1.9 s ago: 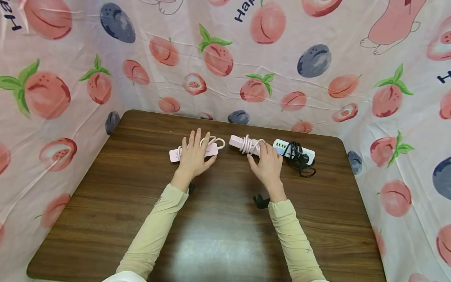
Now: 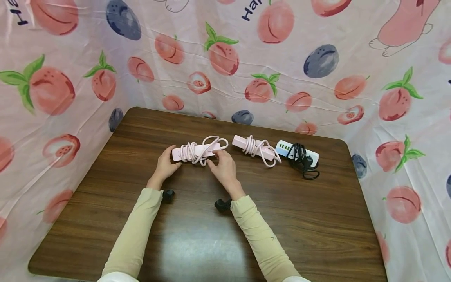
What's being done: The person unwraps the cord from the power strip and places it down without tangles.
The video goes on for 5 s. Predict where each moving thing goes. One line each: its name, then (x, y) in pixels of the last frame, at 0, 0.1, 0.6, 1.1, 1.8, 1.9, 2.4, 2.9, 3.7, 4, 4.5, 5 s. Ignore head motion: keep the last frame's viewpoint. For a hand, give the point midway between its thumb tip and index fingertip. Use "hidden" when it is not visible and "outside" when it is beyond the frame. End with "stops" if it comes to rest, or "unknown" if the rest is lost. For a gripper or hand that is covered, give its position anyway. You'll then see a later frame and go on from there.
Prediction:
pink power strip with cord: (197, 152) (197, 152) (198, 152) (201, 154) (207, 160) (209, 161) (221, 157) (241, 159) (252, 162) stops
left hand: (170, 154) (172, 154) (176, 154) (181, 157) (186, 163) (188, 164) (200, 160) (219, 160) (232, 162) stops
right hand: (203, 157) (203, 157) (205, 157) (212, 155) (222, 150) (223, 149) (229, 146) (244, 147) (256, 161) (257, 164) stops

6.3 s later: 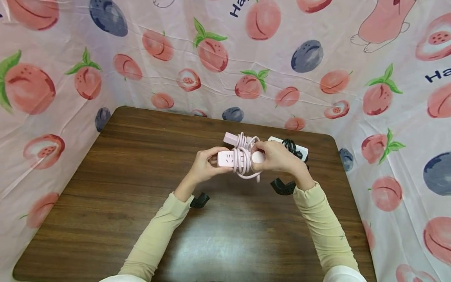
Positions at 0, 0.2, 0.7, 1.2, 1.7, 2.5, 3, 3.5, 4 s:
pink power strip with cord: (244, 159) (243, 159) (243, 158) (241, 155) (235, 146) (219, 142) (209, 138) stops
left hand: (222, 160) (222, 161) (222, 160) (218, 157) (209, 150) (192, 146) (181, 142) (184, 142) (185, 143)
right hand: (246, 161) (246, 161) (245, 160) (243, 156) (249, 150) (289, 156) (319, 168) (318, 190) (315, 200)

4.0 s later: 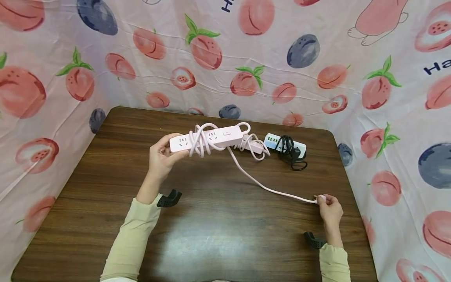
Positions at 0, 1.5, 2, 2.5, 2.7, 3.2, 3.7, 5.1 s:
pink power strip with cord: (206, 139) (214, 144) (216, 148) (217, 152) (218, 154) (213, 149) (206, 138) (198, 137)
left hand: (179, 144) (185, 147) (186, 150) (188, 154) (189, 154) (184, 151) (179, 143) (170, 141)
right hand: (313, 197) (229, 152) (237, 151) (245, 148) (247, 146) (257, 147) (247, 167) (286, 165)

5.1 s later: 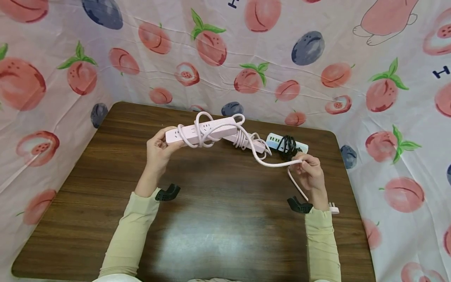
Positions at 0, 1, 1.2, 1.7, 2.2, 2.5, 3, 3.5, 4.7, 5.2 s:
pink power strip with cord: (202, 132) (198, 132) (199, 132) (196, 132) (196, 133) (197, 134) (198, 135) (198, 135) (202, 140) (201, 142)
right hand: (290, 162) (257, 157) (271, 144) (295, 155) (280, 171) (270, 176) (265, 183) (263, 188) (221, 148) (230, 146)

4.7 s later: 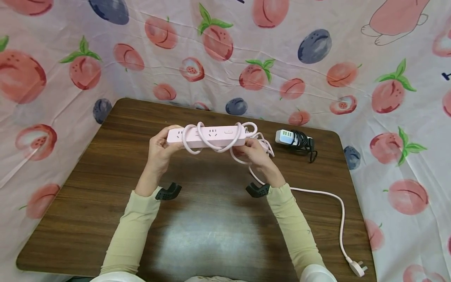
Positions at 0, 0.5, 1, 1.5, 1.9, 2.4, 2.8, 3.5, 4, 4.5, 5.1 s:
pink power strip with cord: (206, 136) (206, 138) (208, 140) (207, 139) (203, 133) (205, 140) (208, 145) (212, 145) (202, 134) (195, 142) (195, 153)
left hand: (176, 135) (176, 136) (178, 138) (177, 137) (174, 133) (174, 137) (177, 141) (184, 142) (173, 134) (165, 138) (164, 147)
right hand: (225, 145) (234, 143) (240, 141) (251, 138) (247, 156) (243, 147) (250, 132) (258, 144) (244, 162) (260, 132) (285, 124)

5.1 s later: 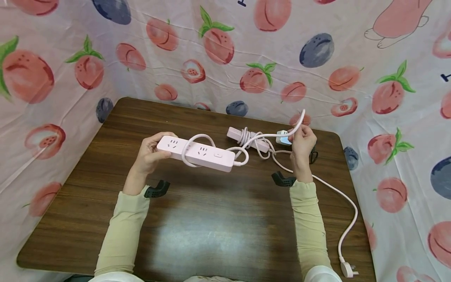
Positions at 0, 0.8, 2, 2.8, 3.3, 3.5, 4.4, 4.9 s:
pink power strip with cord: (196, 153) (184, 153) (119, 146) (124, 153) (130, 158) (132, 160) (134, 162) (133, 164)
left hand: (166, 146) (154, 147) (96, 152) (102, 160) (108, 167) (107, 170) (114, 163) (148, 142)
right hand: (286, 124) (315, 131) (296, 154) (270, 180) (262, 187) (261, 187) (260, 182) (258, 169)

